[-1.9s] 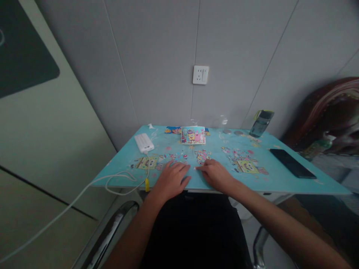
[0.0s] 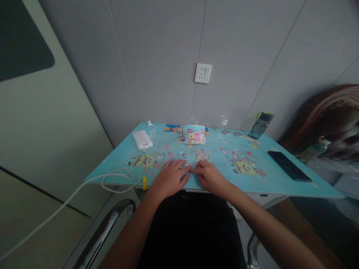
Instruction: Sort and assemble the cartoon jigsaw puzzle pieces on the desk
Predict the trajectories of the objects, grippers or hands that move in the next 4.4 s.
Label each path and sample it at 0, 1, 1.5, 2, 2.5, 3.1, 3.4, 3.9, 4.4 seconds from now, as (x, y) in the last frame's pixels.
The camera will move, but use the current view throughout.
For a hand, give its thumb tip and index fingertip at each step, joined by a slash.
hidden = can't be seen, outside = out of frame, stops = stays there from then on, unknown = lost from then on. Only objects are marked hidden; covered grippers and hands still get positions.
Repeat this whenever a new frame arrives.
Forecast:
right hand: (199, 173)/(188, 172) (237, 170)/(224, 167) (220, 169)/(208, 164) (205, 171)/(192, 167) (204, 165)/(191, 163) (213, 157)/(201, 153) (216, 164)/(203, 161) (239, 163)/(229, 160) (222, 166)/(208, 162)

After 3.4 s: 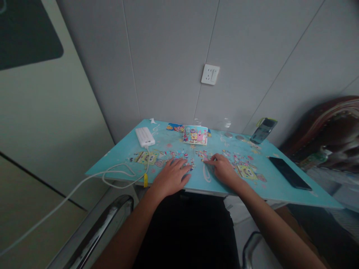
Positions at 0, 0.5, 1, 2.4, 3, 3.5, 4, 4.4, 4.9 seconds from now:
right hand: (217, 166)/(204, 162) (239, 166)/(230, 163) (223, 169)/(209, 163) (215, 165)/(206, 159) (249, 154)/(244, 145) (229, 157)/(220, 151) (223, 161)/(215, 158) (228, 159)/(222, 154) (225, 154)/(222, 154)

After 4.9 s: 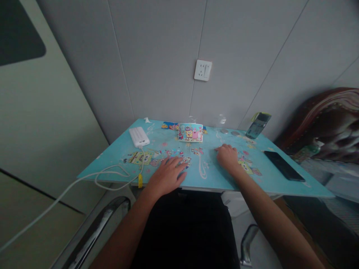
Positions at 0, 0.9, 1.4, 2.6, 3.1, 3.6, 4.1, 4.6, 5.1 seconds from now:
right hand: (221, 151)/(217, 151) (212, 151)/(204, 146) (211, 160)/(197, 160) (205, 152)/(195, 148) (207, 152)/(196, 148) (207, 157)/(195, 157) (206, 156)/(195, 155) (208, 157)/(197, 154) (227, 159)/(221, 154)

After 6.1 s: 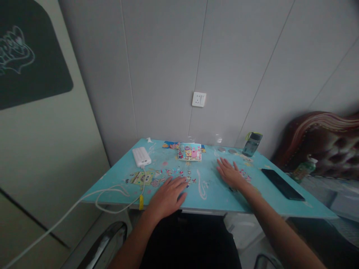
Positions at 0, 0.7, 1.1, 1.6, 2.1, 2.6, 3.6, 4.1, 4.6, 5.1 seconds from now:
bunch of small cartoon jigsaw pieces: (176, 173) (173, 179) (181, 180) (200, 178) (203, 179) (203, 179) (203, 179) (203, 179) (210, 179) (206, 180)
left hand: (185, 194)/(190, 185) (172, 178)/(170, 171) (180, 181)/(179, 173) (204, 184)/(201, 173) (176, 175)/(178, 170) (162, 181)/(164, 180) (184, 193)/(184, 187) (196, 192)/(196, 185) (205, 186)/(203, 176) (202, 186)/(201, 178)
right hand: (219, 170)/(217, 161) (175, 182)/(172, 172) (183, 183)/(179, 172) (203, 180)/(199, 171) (210, 173)/(204, 167) (215, 172)/(209, 167) (214, 175)/(207, 171) (213, 176)/(206, 169) (221, 174)/(217, 170) (226, 170)/(223, 167)

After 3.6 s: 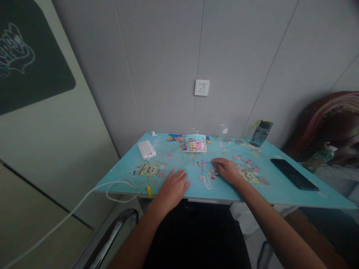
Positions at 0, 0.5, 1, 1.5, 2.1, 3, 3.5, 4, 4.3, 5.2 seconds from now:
bunch of small cartoon jigsaw pieces: (207, 169) (207, 169) (215, 169) (209, 170) stops
left hand: (189, 183)/(189, 177) (200, 182)/(201, 176) (209, 176)/(208, 167) (207, 176)/(206, 168) (206, 177)/(206, 169) (207, 176)/(206, 168) (196, 170)/(198, 166) (171, 170)/(171, 172) (173, 170)/(174, 170) (168, 170)/(174, 163)
right hand: (219, 165)/(212, 162) (218, 166)/(210, 160) (226, 164)/(223, 160) (232, 160)/(228, 158) (232, 171)/(228, 171) (227, 155)/(223, 151) (225, 154)/(221, 153) (224, 155)/(220, 154) stops

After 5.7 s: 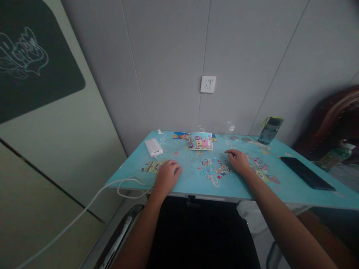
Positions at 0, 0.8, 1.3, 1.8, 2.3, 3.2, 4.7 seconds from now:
left hand: (181, 169)/(180, 170) (183, 172)/(183, 171) (183, 171)/(183, 170) (182, 170)/(182, 170) (181, 169)/(183, 169) (182, 169)/(185, 168) (181, 170)/(187, 167)
right hand: (230, 154)/(225, 153) (229, 155)/(225, 154) (229, 156)/(224, 155) (228, 156)/(223, 156) (228, 156)/(223, 156) (221, 159)/(215, 157) (211, 168)/(212, 169)

